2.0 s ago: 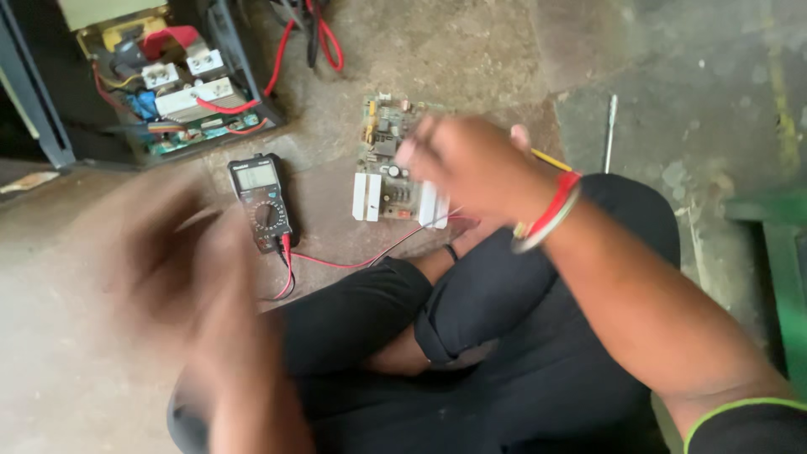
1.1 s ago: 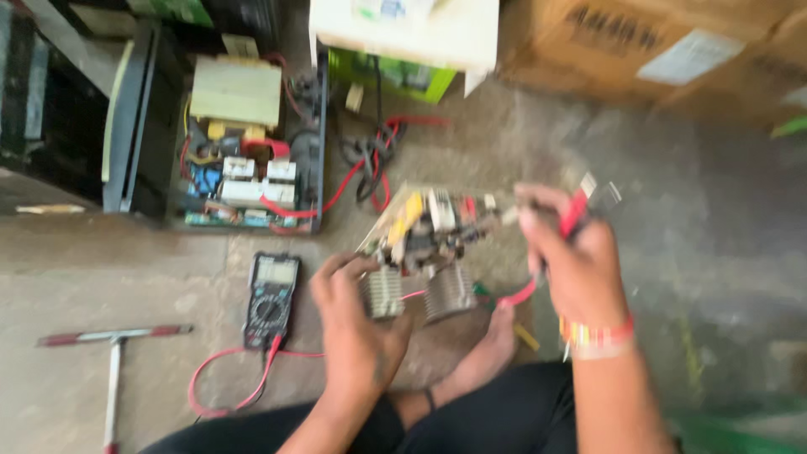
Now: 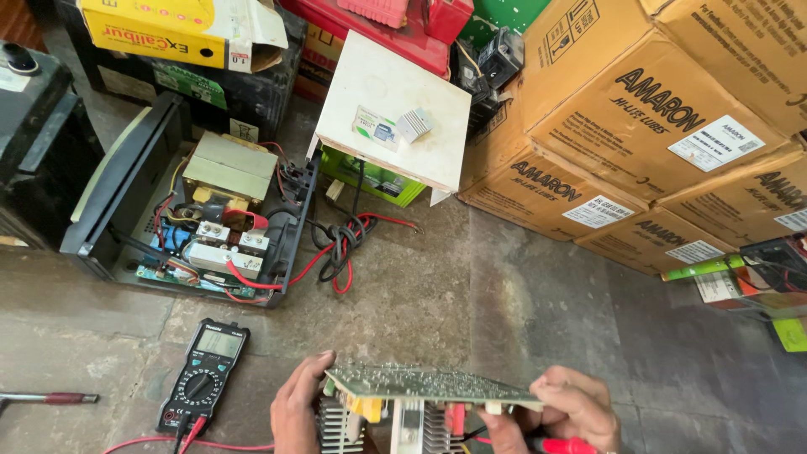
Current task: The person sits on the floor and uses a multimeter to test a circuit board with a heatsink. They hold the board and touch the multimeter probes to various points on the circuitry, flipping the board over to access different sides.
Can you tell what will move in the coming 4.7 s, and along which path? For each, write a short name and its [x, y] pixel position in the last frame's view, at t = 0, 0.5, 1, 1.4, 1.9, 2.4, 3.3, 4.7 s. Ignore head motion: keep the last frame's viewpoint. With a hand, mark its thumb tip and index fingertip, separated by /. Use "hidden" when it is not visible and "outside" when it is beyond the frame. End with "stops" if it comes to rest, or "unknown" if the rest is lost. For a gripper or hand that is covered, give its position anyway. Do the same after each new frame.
circuit board with heatsinks: [422, 401] [425, 402] [428, 382] [441, 390] [407, 335] [402, 338] [406, 349] [403, 350]
red multimeter probe: [565, 446] [556, 430] [548, 414] [557, 399] [548, 331] hidden hidden hidden
black multimeter probe: hidden hidden [576, 439] [586, 413] [569, 332] hidden hidden hidden
left hand: [327, 387]/[328, 356] [323, 386]/[329, 365] [363, 438]/[360, 374] outside/[401, 429] [362, 430]/[334, 342] [383, 420]/[326, 348] [393, 440]/[333, 352] [388, 431]/[329, 363]
right hand: [497, 401]/[545, 390] [494, 404]/[549, 394] [499, 400]/[516, 359] [515, 396]/[524, 349] [510, 334]/[511, 305] [444, 341]/[473, 302] [456, 345]/[477, 321] [452, 344]/[467, 311]

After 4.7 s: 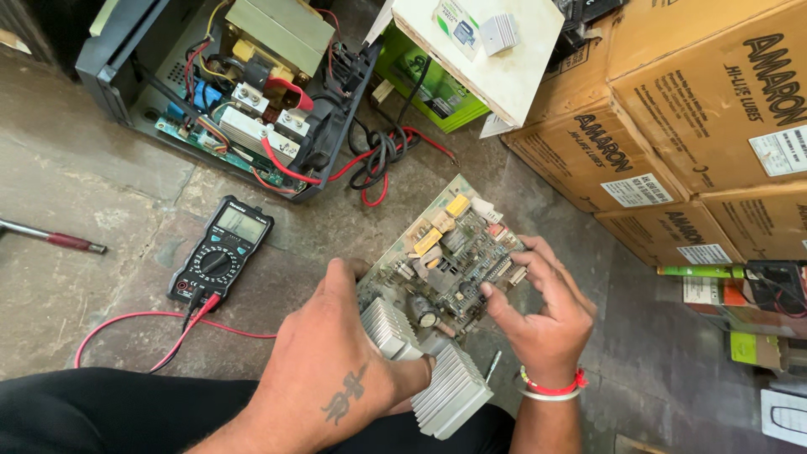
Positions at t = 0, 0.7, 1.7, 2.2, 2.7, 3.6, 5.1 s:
circuit board with heatsinks: [436, 280] [443, 288] [469, 306] [462, 348] [449, 355] [440, 354] [458, 355]
left hand: [425, 364]/[352, 277] [425, 379]/[374, 272] [425, 389]/[393, 270] [416, 381]/[387, 270] [399, 385]/[387, 286] [386, 342]/[377, 279] [380, 391]/[387, 276]
right hand: [487, 285]/[515, 254] [533, 276]/[552, 243] [585, 313]/[601, 286] [544, 375]/[587, 366] [502, 405]/[578, 389] [542, 443]/[545, 419] [506, 399]/[582, 376]

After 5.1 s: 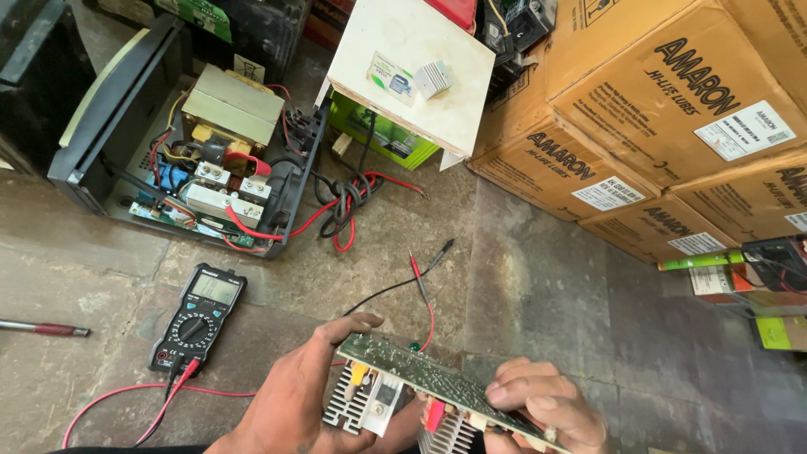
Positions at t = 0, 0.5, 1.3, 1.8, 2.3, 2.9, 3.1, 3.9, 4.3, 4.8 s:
circuit board with heatsinks: [432, 391] [410, 390] [405, 390] [413, 386] [417, 381] [406, 299] [403, 296] [419, 367] [340, 332] [283, 346]
red multimeter probe: [417, 275] [417, 275] [417, 275] [417, 275] [417, 275] hidden hidden [438, 236] [487, 323] [364, 396]
left hand: [365, 436]/[361, 322] [366, 404]/[346, 325] [349, 378]/[335, 331] [372, 413]/[336, 325] [383, 416]/[337, 327] [359, 366]/[314, 282] [358, 363]/[308, 280] [334, 393]/[347, 308] [229, 374]/[254, 266] [184, 379]/[214, 274]
right hand: [486, 430]/[545, 399] [528, 443]/[522, 423] [503, 451]/[505, 435] [491, 434]/[498, 406] [472, 413]/[496, 400] [451, 329]/[456, 324] [434, 340]/[437, 334] [434, 247]/[436, 233] [509, 319]/[512, 296] [435, 383]/[434, 361]

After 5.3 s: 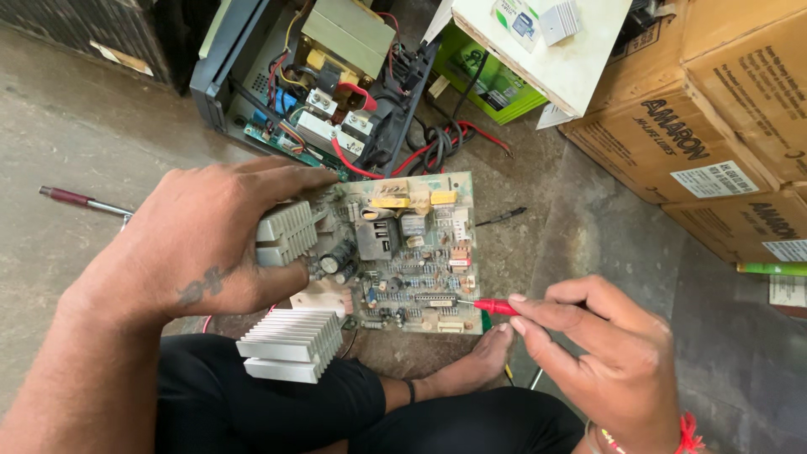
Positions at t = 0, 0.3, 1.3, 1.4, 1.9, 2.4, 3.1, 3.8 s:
circuit board with heatsinks: [381, 261] [376, 263] [330, 253] [334, 253] stops
red multimeter probe: [499, 306] [486, 305] [388, 281] [390, 277] [393, 274] [404, 270] [399, 267] [406, 268]
left hand: [291, 275]/[318, 175] [304, 278]/[316, 172] [278, 253]/[302, 187] [282, 253]/[301, 186] [284, 254]/[305, 187] [288, 255]/[307, 190] [283, 254]/[301, 192] [285, 254]/[297, 189]
right hand: [521, 317]/[524, 295] [508, 316]/[508, 293] [388, 289]/[393, 280] [393, 285]/[397, 278] [399, 278]/[404, 274] [396, 276]/[409, 272] stops

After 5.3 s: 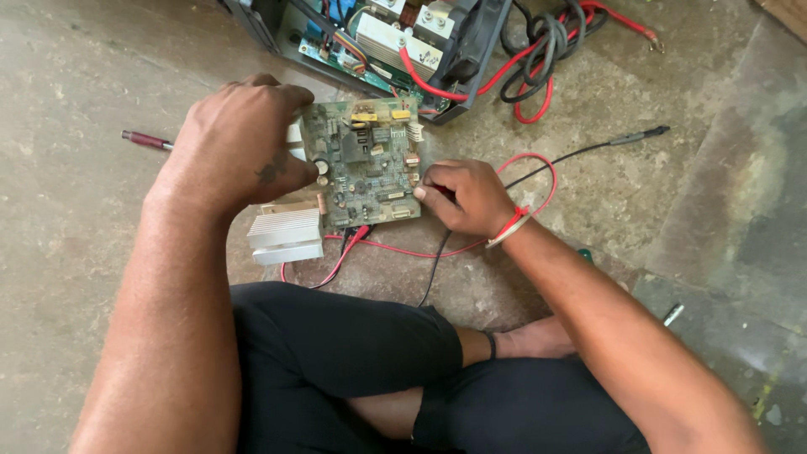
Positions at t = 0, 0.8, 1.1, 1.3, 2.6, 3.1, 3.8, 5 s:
circuit board with heatsinks: [349, 168] [349, 171] [348, 174] [369, 131] [429, 160] [463, 127] [450, 99] [320, 178]
red multimeter probe: hidden hidden hidden [473, 177] [628, 304] [658, 222] [668, 161] [475, 257]
left hand: [295, 170]/[301, 99] [296, 174]/[303, 99] [294, 179]/[302, 101] [311, 169]/[303, 50] [352, 173]/[330, 24] [376, 179]/[325, 23] [385, 181]/[336, 38] [261, 256]/[411, 237]
right hand: [420, 193]/[432, 193] [417, 194]/[436, 198] [415, 194]/[430, 194] [448, 192]/[463, 167] [559, 228]/[611, 215] [618, 155]/[639, 137] [642, 100]/[655, 52] [462, 271]/[463, 269]

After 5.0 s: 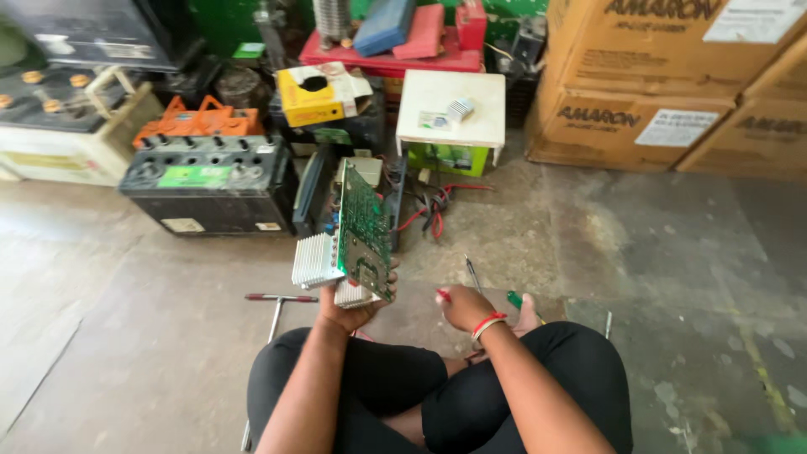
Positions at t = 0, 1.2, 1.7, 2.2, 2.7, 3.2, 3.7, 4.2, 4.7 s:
circuit board with heatsinks: [356, 237] [440, 276] [452, 287] [449, 284] [440, 277] stops
red multimeter probe: [445, 295] [508, 245] [473, 277] [492, 265] [472, 276] [451, 289] [426, 303] [427, 245] [451, 217]
black multimeter probe: [472, 271] hidden hidden hidden hidden [485, 290] [382, 268] [381, 252] [387, 265]
left hand: [340, 256]/[389, 257] [398, 264]/[415, 276] [420, 288]/[418, 294] [417, 283]/[427, 292] [389, 282]/[384, 276] [375, 267]/[379, 264] [371, 277]/[375, 237] [386, 262]/[394, 244] [397, 282]/[404, 276]
right hand: [438, 301]/[444, 306] [485, 256]/[498, 241] [464, 279]/[474, 283] [482, 266]/[481, 267] [479, 290]/[495, 302] [479, 295]/[484, 309] [411, 305]/[418, 306] [415, 257]/[414, 247] [451, 234]/[446, 218]

